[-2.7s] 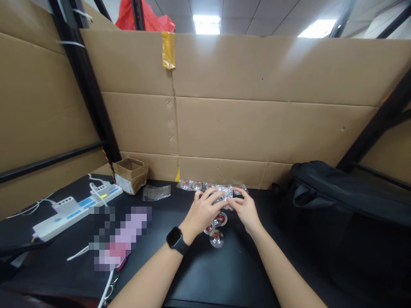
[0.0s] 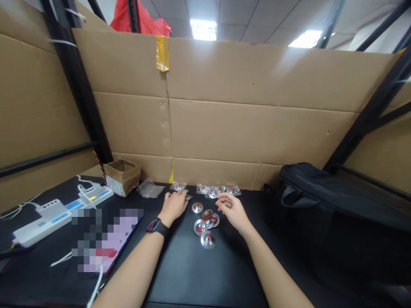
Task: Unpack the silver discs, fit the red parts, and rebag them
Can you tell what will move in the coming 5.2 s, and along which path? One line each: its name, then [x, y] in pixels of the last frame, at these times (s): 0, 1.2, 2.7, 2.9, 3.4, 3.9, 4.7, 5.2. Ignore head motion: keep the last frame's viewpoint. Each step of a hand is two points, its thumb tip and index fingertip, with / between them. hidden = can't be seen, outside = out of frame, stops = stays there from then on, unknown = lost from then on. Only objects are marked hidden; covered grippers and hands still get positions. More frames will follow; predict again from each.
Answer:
clear plastic bag: [187, 197] [208, 206] [218, 203] [211, 200] [213, 196] [154, 182] [146, 186] [145, 189]
silver disc with red center: [187, 197] [209, 206] [213, 230] stops
left hand: [187, 201]/[189, 193] [207, 196]/[209, 199] [211, 205]/[208, 193] [203, 196]/[202, 190] [215, 211]/[221, 204] [163, 183]/[164, 181] [157, 192]/[160, 183] [162, 194]/[157, 193]
right hand: [218, 204]/[218, 199] [217, 204]/[218, 202] [228, 194]/[231, 189] [221, 202]/[225, 189] [219, 200]/[224, 191] [222, 197]/[224, 190] [220, 201]/[222, 191] [220, 201]/[222, 192]

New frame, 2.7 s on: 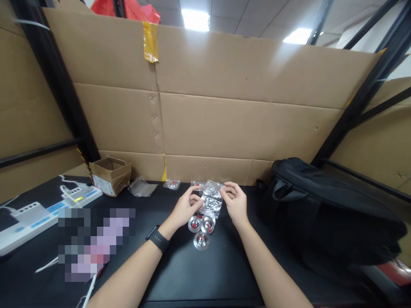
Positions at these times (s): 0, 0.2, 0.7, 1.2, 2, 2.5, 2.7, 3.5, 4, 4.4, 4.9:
clear plastic bag: [211, 199] [205, 197] [207, 193] [145, 181] [137, 185] [136, 188] [135, 189] [142, 188] stops
clear plastic bag: [171, 184] [171, 184] [171, 184] [171, 184] [171, 184] [171, 184] [171, 184] [171, 184] [171, 184] [178, 191] [173, 192]
silver disc with red center: [172, 184] [172, 184] [172, 184] [172, 184] [172, 184] [172, 184] [172, 184] [172, 184] [172, 184] [178, 191] [173, 192]
left hand: [204, 201]/[202, 189] [197, 192]/[196, 186] [208, 207]/[215, 200] [155, 181]/[156, 179] [149, 190]/[152, 181] [154, 192]/[149, 192] [151, 193]/[143, 191] [160, 195]/[155, 190] [176, 194]/[177, 184] [174, 197]/[178, 187] [167, 190]/[170, 185]
right hand: [222, 190]/[225, 185] [215, 198]/[218, 186] [213, 196]/[218, 187] [215, 193]/[218, 186] [213, 197]/[216, 187] [214, 197]/[215, 188] [213, 199]/[214, 189] [211, 201]/[212, 192] [211, 202]/[211, 195] [210, 204]/[209, 197] [210, 205]/[209, 199]

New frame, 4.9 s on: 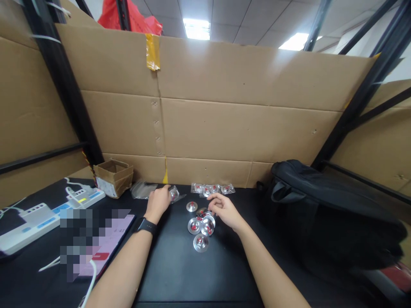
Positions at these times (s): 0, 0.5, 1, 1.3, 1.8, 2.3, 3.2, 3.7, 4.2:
clear plastic bag: [174, 194] [178, 195] [193, 206] [201, 208] [200, 202] [203, 203] [205, 197] [146, 187] [144, 188]
silver disc with red center: [173, 194] [176, 193] [194, 204] [200, 208] [197, 229] stops
left hand: [168, 192]/[171, 187] [179, 197]/[176, 194] [192, 194]/[193, 194] [201, 199]/[202, 199] [198, 197]/[194, 186] [194, 198]/[198, 187] [204, 204]/[208, 202] [151, 188]/[153, 186] [157, 196]/[151, 192]
right hand: [209, 206]/[209, 200] [208, 207]/[207, 202] [209, 205]/[207, 200] [207, 208]/[205, 204] [206, 204]/[208, 200] [213, 199]/[218, 190] stops

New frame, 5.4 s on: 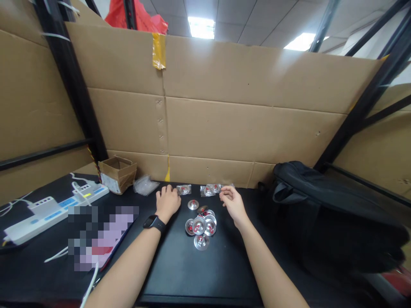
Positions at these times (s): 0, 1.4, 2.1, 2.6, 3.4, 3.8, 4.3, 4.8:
clear plastic bag: [184, 189] [202, 204] [210, 200] [210, 194] [203, 199] [210, 193] [206, 194] [194, 188]
silver disc with red center: [184, 189] [203, 206] [211, 203] [210, 243] stops
left hand: [179, 195]/[178, 190] [203, 195]/[204, 195] [207, 210]/[208, 196] [205, 200]/[205, 200] [196, 194]/[197, 185] [209, 206]/[216, 200] [199, 199]/[206, 194] [195, 195]/[200, 190]
right hand: [220, 194]/[222, 190] [211, 196]/[209, 196] [219, 192]/[216, 193] [221, 190]/[220, 191] [209, 203]/[212, 193] [213, 199]/[220, 189] [215, 193]/[212, 194] [211, 197]/[209, 188]

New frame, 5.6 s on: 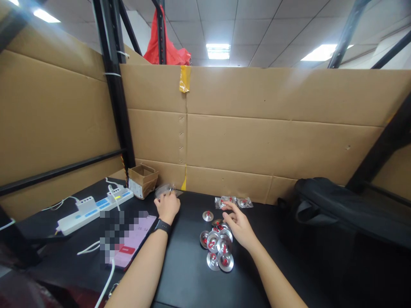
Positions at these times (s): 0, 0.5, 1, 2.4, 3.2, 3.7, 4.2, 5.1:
clear plastic bag: [222, 204] [222, 204] [222, 204] [238, 212] [227, 213] [228, 215] [221, 218] [222, 207]
silver disc with red center: [223, 204] [223, 204] [223, 204] [239, 213] [227, 215] [228, 216] [227, 220] [213, 236]
left hand: [175, 198]/[175, 195] [174, 200]/[168, 195] [176, 200]/[170, 193] [205, 205]/[210, 198] [223, 215]/[226, 210] [219, 211]/[220, 213] [211, 207]/[211, 215] [219, 209]/[216, 198]
right hand: [225, 214]/[223, 204] [225, 214]/[223, 205] [231, 213]/[226, 209] [239, 214]/[237, 215] [228, 211]/[223, 210] [230, 210]/[226, 212] [231, 213]/[230, 213] [228, 212]/[228, 205]

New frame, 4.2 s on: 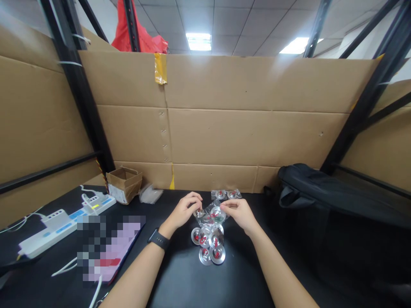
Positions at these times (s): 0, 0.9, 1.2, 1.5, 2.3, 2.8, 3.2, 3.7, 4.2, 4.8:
clear plastic bag: [210, 214] [210, 203] [206, 206] [209, 210] [212, 197] [148, 191] [150, 193] [148, 194] [148, 194] [152, 192]
silver disc with red center: [217, 214] [204, 232] stops
left hand: [200, 204]/[201, 212] [208, 204]/[204, 194] [202, 200]/[199, 193] [204, 204]/[205, 196] [210, 208]/[214, 206] [166, 192]/[168, 190] [154, 200]/[157, 198] [162, 197]/[158, 196] [160, 201]/[151, 200] [161, 201]/[156, 202]
right hand: [220, 207]/[220, 207] [217, 206]/[217, 199] [217, 204]/[214, 207] [217, 206]/[218, 196] [220, 200]/[218, 201] [220, 203]/[221, 199] [218, 205]/[218, 205] [218, 206]/[218, 205] [232, 204]/[229, 199] [223, 209]/[220, 202]

